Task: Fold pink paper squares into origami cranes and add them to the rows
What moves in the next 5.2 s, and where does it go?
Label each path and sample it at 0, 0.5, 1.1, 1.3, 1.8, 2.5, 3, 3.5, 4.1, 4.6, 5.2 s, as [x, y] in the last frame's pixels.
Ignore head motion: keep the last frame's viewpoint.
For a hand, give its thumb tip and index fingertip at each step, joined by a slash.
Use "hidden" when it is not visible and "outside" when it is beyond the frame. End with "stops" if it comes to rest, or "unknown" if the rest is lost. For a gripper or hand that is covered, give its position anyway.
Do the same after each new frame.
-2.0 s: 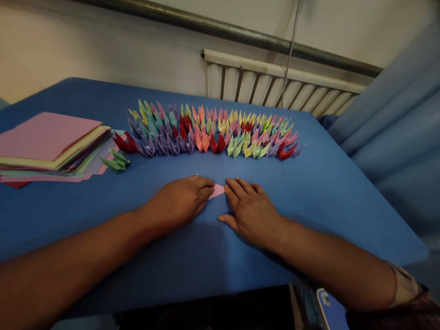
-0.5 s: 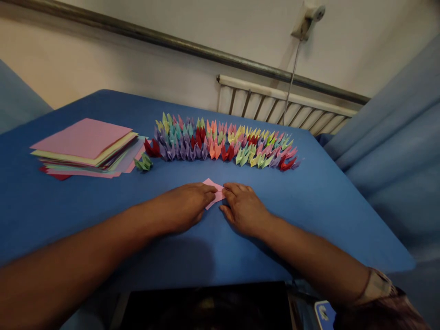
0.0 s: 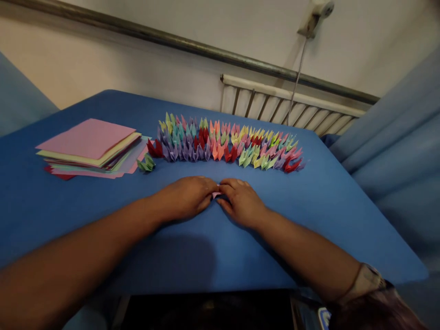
pink folded origami paper: [217, 193] [217, 173] [218, 180] [219, 181] [218, 182] [224, 185] [226, 183] stops
left hand: [212, 200]/[218, 199] [218, 180]/[218, 182] [223, 181]/[223, 184] [222, 183]/[221, 189] [218, 179]/[219, 182] [221, 207]/[230, 193] [223, 198]/[224, 193] [222, 188]/[218, 192] [223, 188]/[217, 190] [222, 185]/[216, 188] [225, 197]/[228, 196]
right hand: [219, 200]/[216, 190] [227, 183]/[237, 164] [227, 178]/[231, 180] [225, 182]/[230, 177] [224, 185]/[227, 175] [235, 193]/[230, 184] [232, 194]/[232, 194] [236, 191]/[237, 194] [241, 191]/[237, 189] [235, 209]/[231, 195] [236, 195]/[230, 191]

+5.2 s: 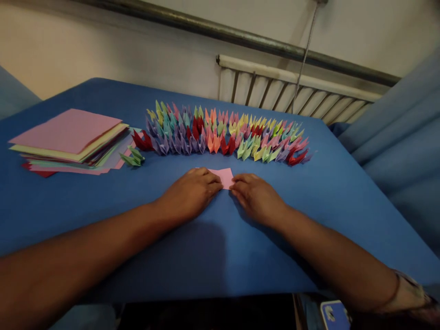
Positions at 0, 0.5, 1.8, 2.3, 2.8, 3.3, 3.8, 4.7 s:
pink folded origami paper: [223, 178] [225, 178] [222, 191] [224, 188] [223, 185] [221, 184] [219, 185] [216, 187]
left hand: [221, 193]/[225, 192] [223, 194]/[228, 192] [231, 222]/[229, 192] [224, 212]/[224, 199] [214, 202]/[217, 201] [214, 196]/[215, 193] [212, 195]/[213, 193] [210, 198]/[210, 193]
right hand: [233, 191]/[226, 187] [234, 173]/[226, 170] [234, 198]/[225, 193] [237, 196]/[227, 190] [236, 196]/[226, 191] [227, 190]/[227, 194] [226, 189]/[225, 189] [224, 192]/[214, 189]

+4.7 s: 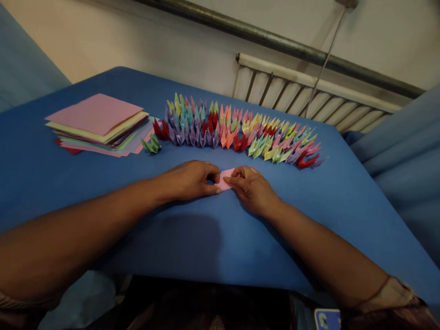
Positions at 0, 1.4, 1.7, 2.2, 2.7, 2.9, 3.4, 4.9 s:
pink folded origami paper: [225, 180] [231, 178] [232, 179] [234, 190] [233, 193] stops
left hand: [219, 189]/[219, 184] [224, 185]/[225, 184] [224, 184]/[227, 185] [226, 190]/[229, 193] [226, 195]/[231, 193] [229, 200]/[231, 195] [231, 198]/[228, 198] [231, 198]/[225, 196]
right hand: [232, 185]/[223, 182] [238, 178]/[230, 166] [239, 178]/[232, 168] [244, 194]/[243, 197] [239, 198]/[233, 190] [237, 202]/[233, 194] stops

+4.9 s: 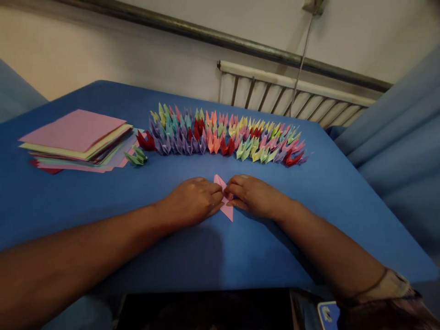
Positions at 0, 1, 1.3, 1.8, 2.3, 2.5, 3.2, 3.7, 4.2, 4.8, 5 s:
left hand: [223, 203]/[217, 202] [223, 204]/[220, 201] [221, 198]/[221, 201] [218, 194]/[214, 198] [217, 201]/[224, 201] [209, 207]/[222, 203] [205, 214]/[220, 207] [206, 216]/[217, 204] [214, 211]/[220, 199] [217, 192]/[227, 177] [216, 198]/[225, 190]
right hand: [227, 205]/[226, 199] [226, 203]/[227, 200] [228, 197]/[227, 198] [230, 192]/[233, 195] [230, 191]/[235, 193] [231, 190]/[235, 192] [229, 191]/[235, 191] [227, 190]/[235, 191] [228, 190]/[235, 191] [222, 200]/[226, 189] [225, 198]/[218, 187]

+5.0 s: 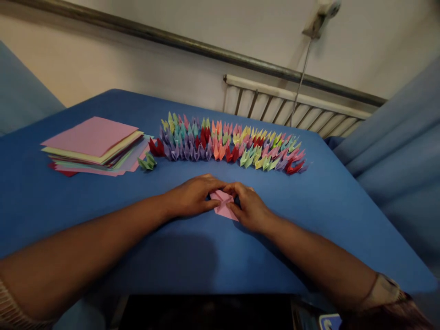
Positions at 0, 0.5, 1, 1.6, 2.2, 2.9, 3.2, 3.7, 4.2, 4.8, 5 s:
pink folded origami paper: [224, 204] [218, 170] [218, 186] [226, 182] [222, 177] [225, 178] [226, 177] [225, 177] [225, 178] stops
left hand: [221, 203]/[230, 195] [219, 173]/[213, 175] [225, 184]/[219, 176] [223, 189]/[225, 169] [221, 184]/[221, 170] [226, 193]/[225, 172] [226, 195]/[225, 172] [226, 191]/[225, 173] [227, 195]/[225, 173] [225, 195]/[225, 172] [222, 190]/[223, 173]
right hand: [230, 203]/[224, 192] [214, 183]/[225, 173] [224, 182]/[232, 196] [233, 170]/[228, 183] [232, 171]/[228, 181] [236, 171]/[231, 178] [237, 171]/[231, 177] [236, 172]/[231, 180] [236, 171]/[230, 181] [233, 172]/[227, 182] [229, 174]/[227, 188]

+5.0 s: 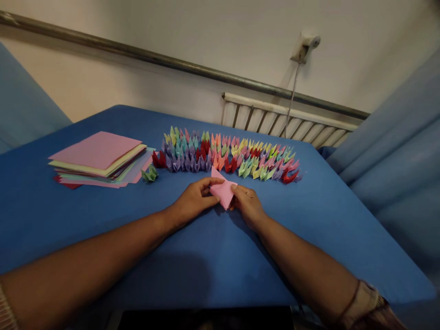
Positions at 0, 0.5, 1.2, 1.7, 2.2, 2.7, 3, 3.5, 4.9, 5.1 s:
pink folded origami paper: [223, 189] [222, 187] [223, 182] [224, 183] [228, 189] [229, 189] [225, 193] [221, 195] [213, 201] [213, 200]
left hand: [223, 199]/[223, 183] [222, 202]/[224, 184] [222, 191]/[217, 193] [222, 189]/[216, 193] [227, 204]/[220, 201] [224, 193]/[221, 188] [222, 192]/[224, 186] [225, 194]/[223, 192] [223, 194]/[216, 197] [221, 190]/[217, 198]
right hand: [230, 185]/[227, 198] [231, 183]/[227, 196] [233, 182]/[227, 193] [231, 187]/[226, 182] [227, 193]/[230, 169] [227, 191]/[229, 174] [226, 193]/[224, 181] [223, 193]/[223, 191] [222, 190]/[223, 197] [221, 192]/[224, 192]

